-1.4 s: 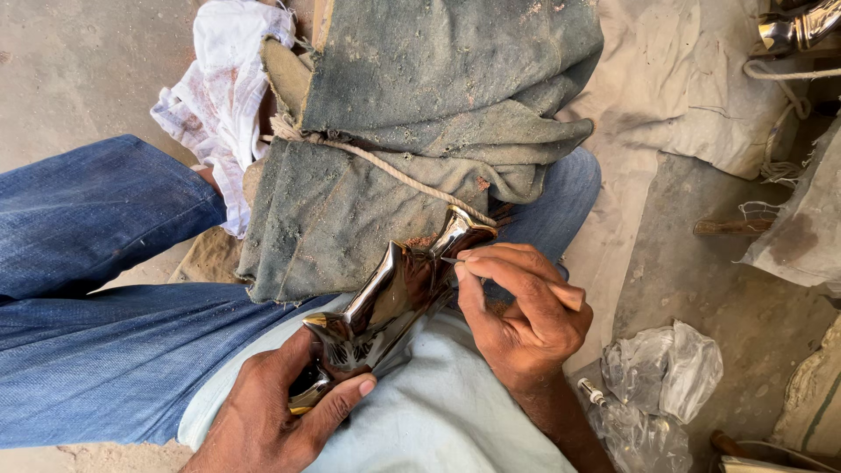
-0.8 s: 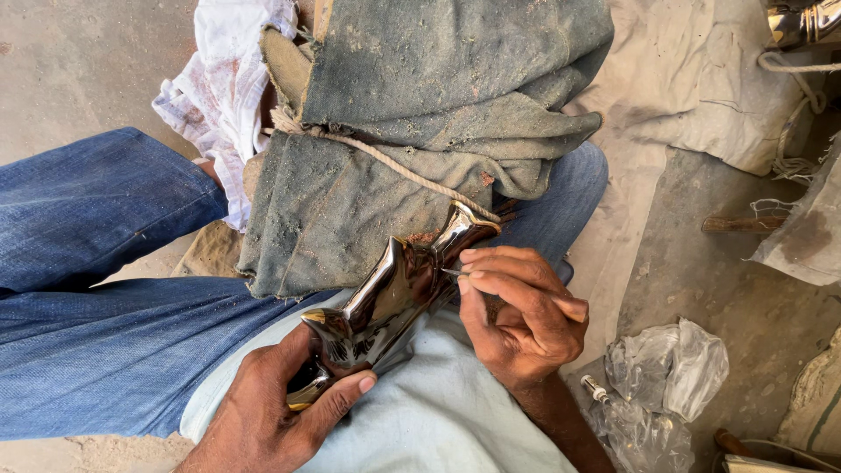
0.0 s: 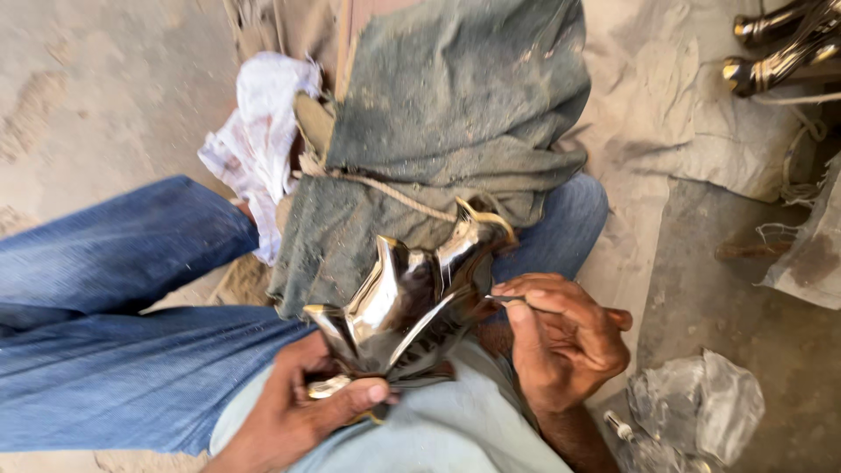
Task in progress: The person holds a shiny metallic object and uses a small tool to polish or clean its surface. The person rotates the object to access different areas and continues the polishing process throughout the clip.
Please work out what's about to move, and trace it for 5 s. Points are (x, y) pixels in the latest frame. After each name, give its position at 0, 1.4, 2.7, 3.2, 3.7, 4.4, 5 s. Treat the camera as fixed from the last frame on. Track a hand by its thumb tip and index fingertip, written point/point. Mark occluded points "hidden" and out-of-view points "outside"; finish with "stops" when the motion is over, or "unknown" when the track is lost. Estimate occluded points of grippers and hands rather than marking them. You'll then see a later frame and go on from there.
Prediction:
shiny brass leaf-shaped vase: (405, 305) (433, 273) (430, 274) (426, 276) (425, 275) (426, 273) (438, 283)
small wood-handled scraping tool: (559, 309) (513, 240) (508, 245) (500, 258) (501, 244) (502, 249) (530, 256)
left hand: (383, 392)/(389, 358) (410, 204)/(413, 209) (411, 203)/(407, 205) (410, 206)/(406, 205) (408, 204)/(403, 208) (411, 202)/(407, 202) (407, 202)/(416, 202)
right hand: (517, 298)/(536, 288) (468, 235)/(481, 218) (464, 242)/(474, 228) (455, 258)/(467, 245) (460, 240)/(472, 224) (457, 243)/(470, 229) (503, 249)/(517, 236)

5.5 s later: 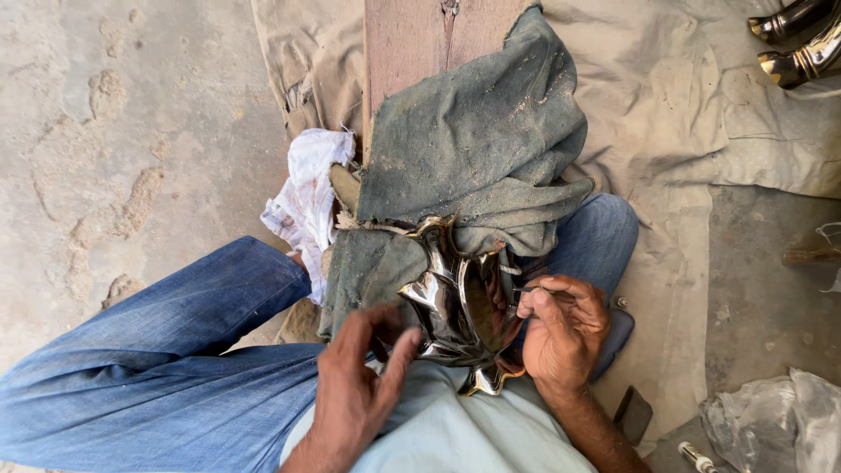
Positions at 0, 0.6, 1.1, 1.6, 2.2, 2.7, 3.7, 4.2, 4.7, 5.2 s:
shiny brass leaf-shaped vase: (460, 309) (495, 306) (448, 331) (387, 330) (391, 329) (387, 326) (380, 317) stops
small wood-handled scraping tool: (555, 292) (465, 394) (610, 322) (567, 304) (544, 275) (541, 276) (554, 297) (552, 314) (545, 297) (539, 303)
left hand: (415, 336)/(394, 312) (458, 414)/(489, 355) (398, 399)/(440, 355) (351, 376)/(325, 346) (371, 374)/(341, 343) (369, 368)/(342, 335) (357, 357)/(328, 330) (349, 347)/(329, 338) (340, 348)/(328, 332) (334, 344)/(325, 344)
right hand: (541, 297)/(551, 285) (459, 426)/(462, 402) (568, 322)/(588, 312) (522, 299)/(533, 290) (499, 274)/(504, 264) (497, 272)/(500, 263) (508, 289)/(512, 284) (512, 294)/(520, 293) (504, 277)/(512, 280) (497, 282)/(501, 285)

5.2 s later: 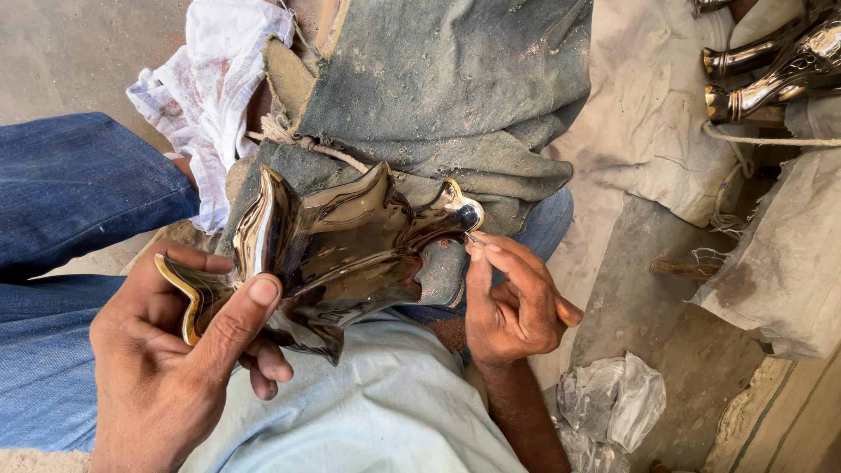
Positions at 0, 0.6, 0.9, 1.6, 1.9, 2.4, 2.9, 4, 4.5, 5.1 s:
shiny brass leaf-shaped vase: (328, 260) (333, 258) (345, 279) (347, 274) (348, 271) (346, 266) (331, 267) (334, 276) (333, 276) (475, 186)
small wood-handled scraping tool: (526, 277) (513, 303) (547, 256) (537, 245) (543, 254) (553, 269) (536, 265) (527, 277) (524, 285) (568, 289)
left hand: (261, 284)/(238, 282) (271, 294)/(239, 285) (309, 345)/(262, 303) (309, 344)/(264, 296) (305, 339)/(259, 292) (302, 324)/(254, 294) (281, 306)/(239, 306) (283, 310)/(243, 296) (277, 314)/(239, 302) (532, 62)/(486, 42)
right hand: (477, 246)/(491, 249) (468, 282)/(479, 282) (506, 247)/(532, 238) (485, 233)/(502, 225) (487, 242)/(503, 236) (495, 252)/(512, 250) (482, 236)/(500, 232) (477, 249)/(497, 251) (475, 255)/(490, 258) (527, 281)/(549, 279)

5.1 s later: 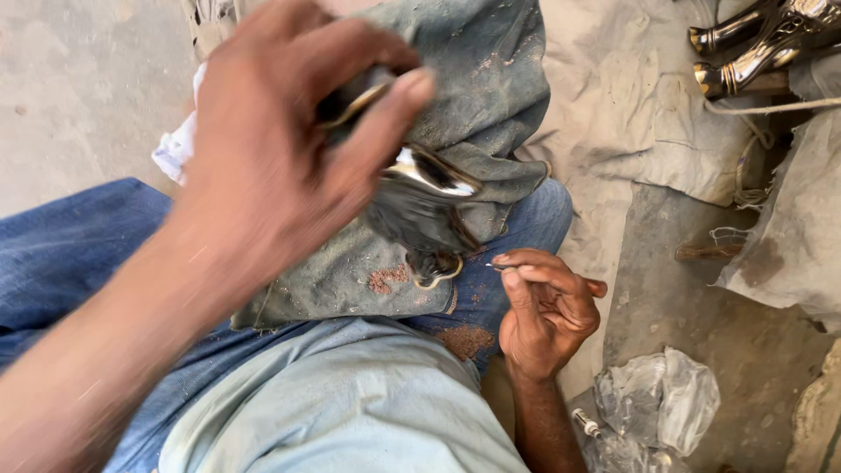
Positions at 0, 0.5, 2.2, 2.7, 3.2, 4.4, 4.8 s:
shiny brass leaf-shaped vase: (410, 191) (425, 163) hidden hidden (451, 167) (453, 162) (459, 161)
small wood-handled scraping tool: (547, 276) (502, 274) (486, 273) (486, 280) (493, 287) (477, 275) (483, 278)
left hand: (429, 80)/(396, 70) (457, 34)/(432, 39) unknown
right hand: (509, 273)/(526, 269) (452, 269)/(471, 261) (439, 264)/(444, 260) (435, 276)/(442, 270) (442, 283)/(449, 279) (433, 258)/(432, 253) (433, 270)/(435, 265)

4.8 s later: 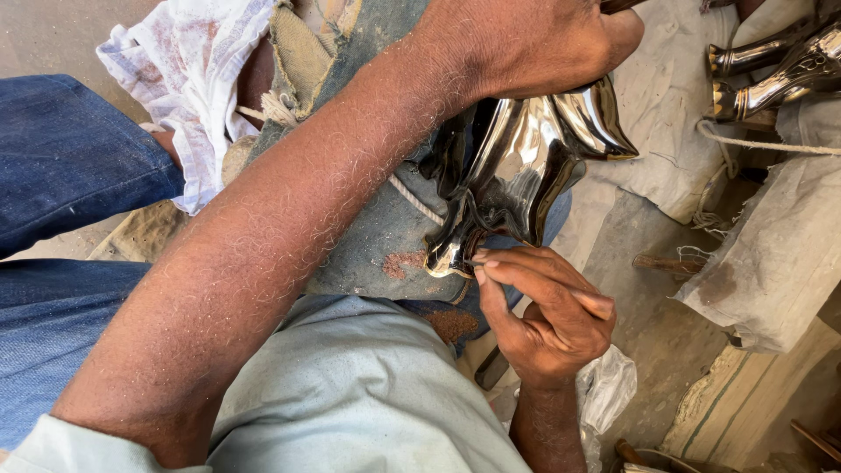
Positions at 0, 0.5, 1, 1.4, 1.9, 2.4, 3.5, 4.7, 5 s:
shiny brass leaf-shaped vase: (519, 151) (486, 150) (385, 281) (457, 261) (457, 254) stops
small wood-handled scraping tool: (541, 285) (554, 296) (575, 285) (589, 215) (587, 192) (591, 190) (557, 198) (597, 198) (593, 200)
left hand: (593, 24)/(558, 37) outside (316, 285)/(300, 297) (441, 345)/(442, 334) (435, 319)/(446, 329) (430, 319)/(445, 330) (435, 320)/(445, 332) (441, 331)/(450, 338) (443, 329)/(450, 336)
right hand: (480, 264)/(493, 262) (515, 290)/(533, 286) (562, 277)/(576, 266) (551, 205)/(569, 193) (550, 167)/(569, 158) (554, 161)/(571, 153) (511, 192)/(528, 181) (544, 173)/(566, 163) (538, 182)/(557, 169)

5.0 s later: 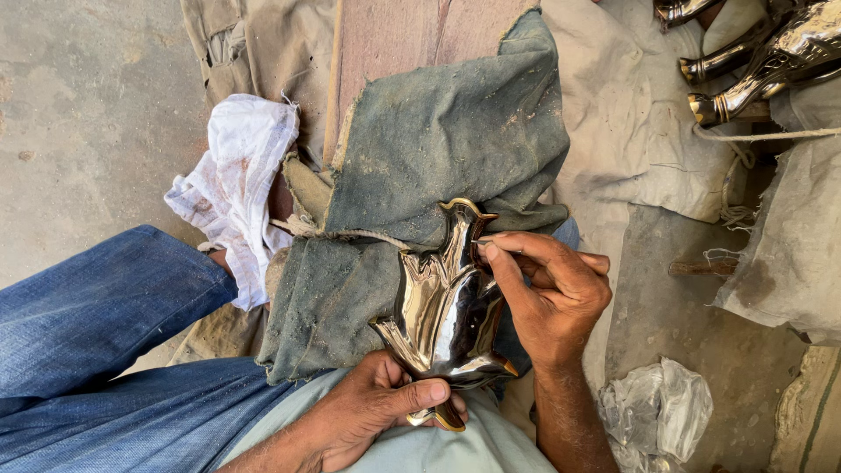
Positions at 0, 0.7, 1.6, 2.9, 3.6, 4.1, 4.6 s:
shiny brass leaf-shaped vase: (444, 313) (442, 319) (407, 195) (465, 161) (470, 159) (468, 157) (460, 160)
small wood-handled scraping tool: (541, 254) (581, 283) (592, 343) (550, 244) (540, 264) (526, 276) (544, 261)
left hand: (440, 387)/(455, 387) (441, 403)/(432, 403) (338, 128)/(334, 92) (451, 65)/(436, 37) (459, 51)/(431, 33) (458, 43)/(429, 30) (450, 55)/(437, 26)
right hand: (492, 246)/(503, 234) (552, 268)/(559, 260) (530, 336)/(558, 335) (507, 227)/(521, 219) (498, 240)/(507, 241) (489, 248)/(491, 253) (502, 242)/(512, 237)

